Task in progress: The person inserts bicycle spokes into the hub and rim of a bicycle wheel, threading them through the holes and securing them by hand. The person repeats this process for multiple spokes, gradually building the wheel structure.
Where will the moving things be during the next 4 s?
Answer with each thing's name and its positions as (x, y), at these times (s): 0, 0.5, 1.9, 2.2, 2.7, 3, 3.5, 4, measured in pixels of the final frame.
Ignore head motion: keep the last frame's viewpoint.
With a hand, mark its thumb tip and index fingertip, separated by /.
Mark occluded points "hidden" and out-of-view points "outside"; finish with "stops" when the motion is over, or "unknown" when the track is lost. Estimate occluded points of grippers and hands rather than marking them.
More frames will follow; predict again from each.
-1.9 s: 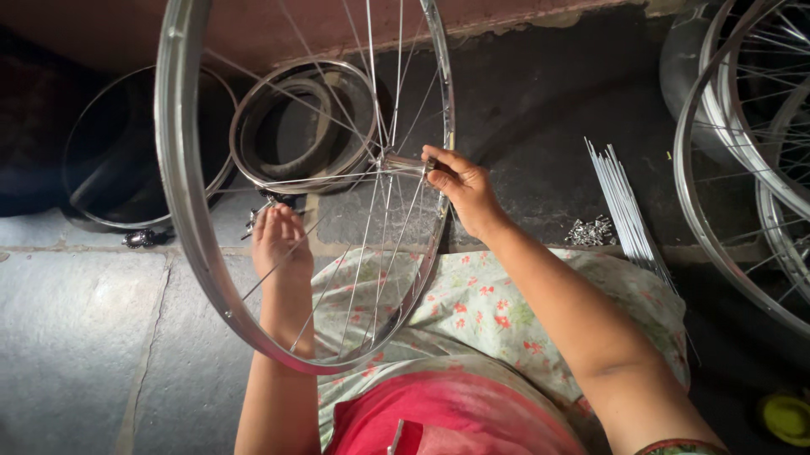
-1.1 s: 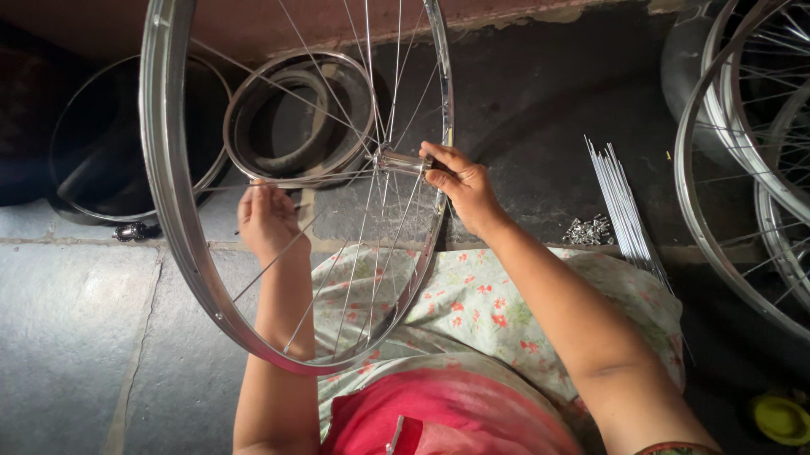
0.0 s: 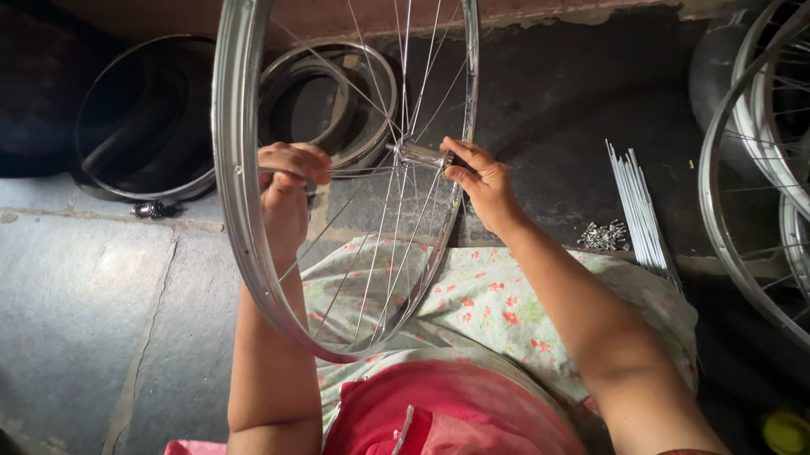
partly laced silver bicycle wheel: (399, 153) (396, 151) (407, 152) (408, 135) (434, 114) (438, 108) (438, 109) (435, 102)
left hand: (289, 172)/(308, 170) (271, 187)/(294, 201) (338, 320)/(315, 300) (286, 245)/(272, 218) (322, 77)/(320, 44) (325, 65)/(327, 38) (331, 83)/(336, 59) (338, 95)/(348, 69)
right hand: (445, 172)/(445, 140) (441, 173)/(428, 163) (458, 170)/(451, 136) (594, 147)/(598, 122) (591, 218)/(593, 211) (591, 216)/(594, 210) (591, 214)/(596, 210) (594, 206)/(599, 203)

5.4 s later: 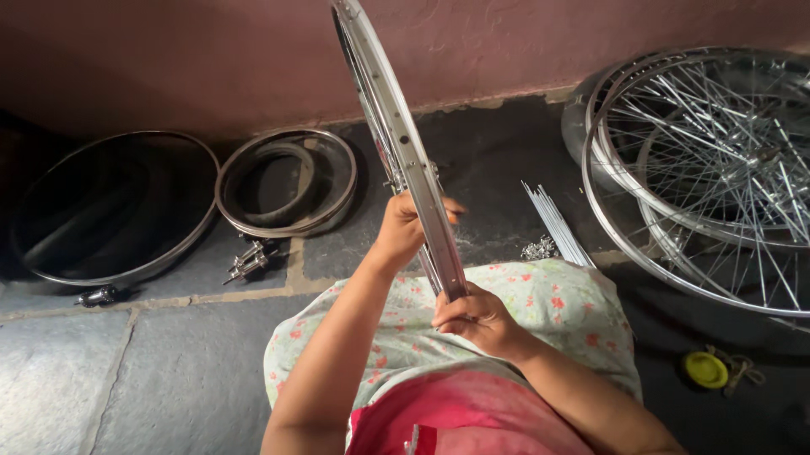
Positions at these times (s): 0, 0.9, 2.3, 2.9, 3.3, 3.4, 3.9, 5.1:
partly laced silver bicycle wheel: (408, 171) (385, 183) (394, 182) (389, 183) stops
left hand: (451, 218)/(455, 212) (426, 222)/(430, 220) (446, 212)/(450, 205) (436, 212)/(441, 209) (439, 214)/(445, 207) (439, 213)/(442, 209) (437, 212)/(441, 209) (433, 219)/(445, 218)
right hand: (440, 332)/(437, 323) (464, 333)/(459, 326) (455, 214)/(448, 201) (446, 222)/(438, 207) (444, 217)/(438, 202) (444, 218)/(440, 205) (445, 221)/(438, 206) (464, 260)/(473, 233)

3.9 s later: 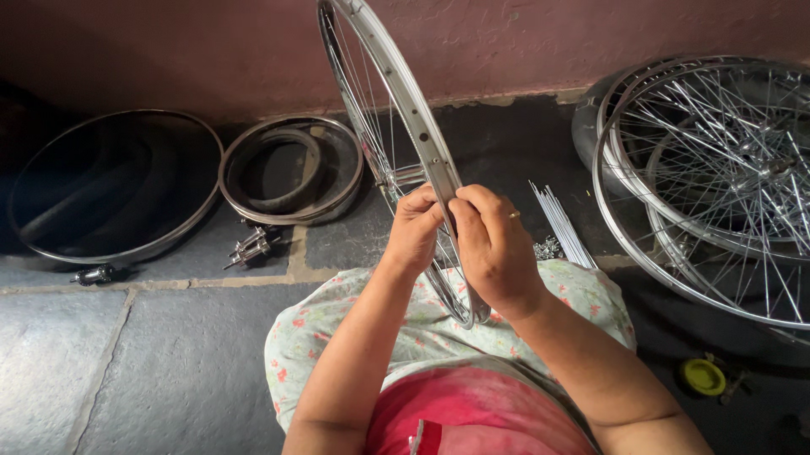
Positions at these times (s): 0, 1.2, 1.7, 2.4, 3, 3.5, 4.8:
left hand: (448, 206)/(451, 203) (443, 212)/(454, 212) (443, 219)/(452, 223) (442, 227)/(451, 228) (462, 272)/(442, 230) (454, 288)/(453, 245) (440, 283)/(438, 236)
right hand: (458, 215)/(453, 199) (472, 255)/(485, 228) (474, 280)/(476, 249) (470, 284)/(469, 254) (456, 308)/(447, 285) (426, 77)/(405, 68) (461, 112)/(449, 93)

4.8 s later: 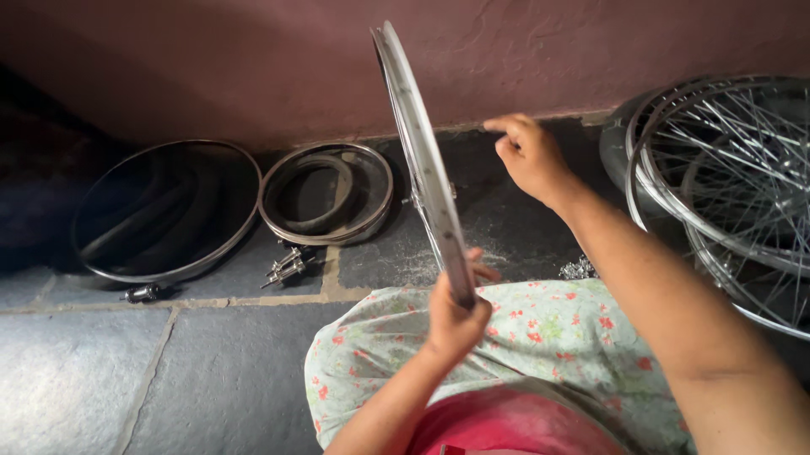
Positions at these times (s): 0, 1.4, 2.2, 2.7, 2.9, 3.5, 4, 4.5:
partly laced silver bicycle wheel: (427, 187) (401, 191) (399, 198) (403, 183) (388, 182) (381, 185) (383, 186) (388, 188)
thin steel spoke: hidden hidden (599, 219) (520, 165) (528, 175) (495, 208) (486, 208) (477, 210)
left hand: (479, 303)/(476, 255) (346, 339)/(333, 297) (382, 351)/(366, 321) (332, 259)/(303, 210) (295, 252)/(264, 195) (272, 262)/(247, 209) (275, 268)/(252, 209) (280, 279)/(256, 218)
right hand: (496, 136)/(484, 120) (608, 262)/(614, 258) (594, 247)/(594, 234) (524, 210)/(514, 198) (522, 217)/(518, 201) (532, 213)/(515, 209) (524, 212)/(507, 209) (517, 215)/(502, 211)

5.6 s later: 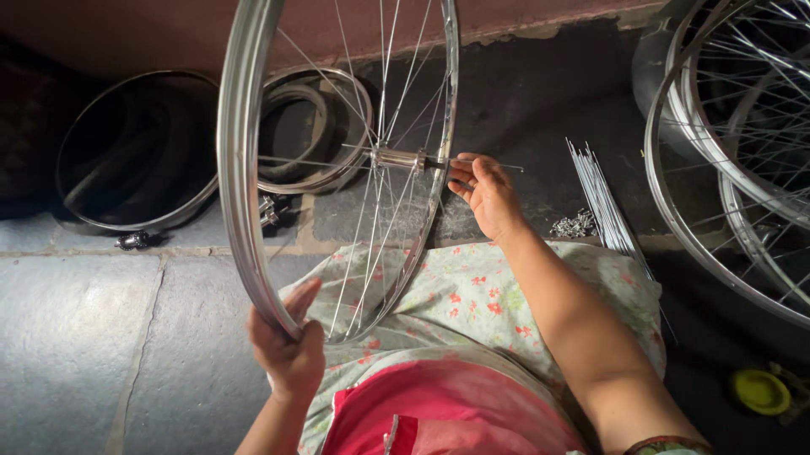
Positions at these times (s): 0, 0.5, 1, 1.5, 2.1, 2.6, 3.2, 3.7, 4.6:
partly laced silver bicycle wheel: (377, 155) (403, 155) (398, 158) (385, 160) (381, 159) (379, 156) (377, 159) (377, 155) (359, 151)
thin steel spoke: (433, 157) (431, 154) (435, 162) (333, 148) (334, 89) (355, 77) (356, 89) hidden hidden
left hand: (312, 326)/(270, 290) (324, 290)/(291, 253) (348, 127)/(355, 126) (272, 143)/(266, 129) outside outside/(340, 10) (302, 6)/(316, 24) (265, 195)/(296, 159) (283, 255)/(276, 230)
right hand: (479, 162)/(465, 159) (448, 163)/(439, 142) (444, 170)/(435, 144) (441, 170)/(432, 147) (430, 172)/(424, 143) (428, 169)/(420, 138) (430, 173)/(423, 144) (424, 168)/(414, 147) (393, 175)/(383, 169)

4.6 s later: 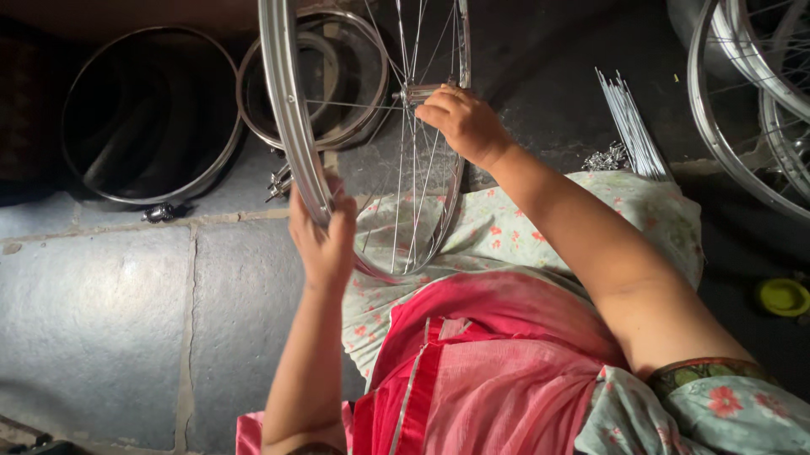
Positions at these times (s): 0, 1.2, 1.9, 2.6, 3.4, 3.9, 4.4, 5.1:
partly laced silver bicycle wheel: (402, 94) (387, 81) (396, 74) (402, 51) (447, 69) (446, 71) (442, 83) (444, 79)
left hand: (346, 204)/(335, 180) (369, 257)/(359, 248) (382, 244)/(382, 230) (441, 162)/(447, 142) (520, 177)/(523, 170) (521, 190)/(523, 182) (508, 188)/(519, 179) (524, 177)/(532, 172)
right hand: (431, 118)/(421, 113) (603, 155)/(599, 152) (597, 158)/(587, 155) (527, 176)/(521, 172) (513, 264)/(503, 256) (520, 268)/(511, 259) (591, 208)/(592, 200) (541, 193)/(544, 189)

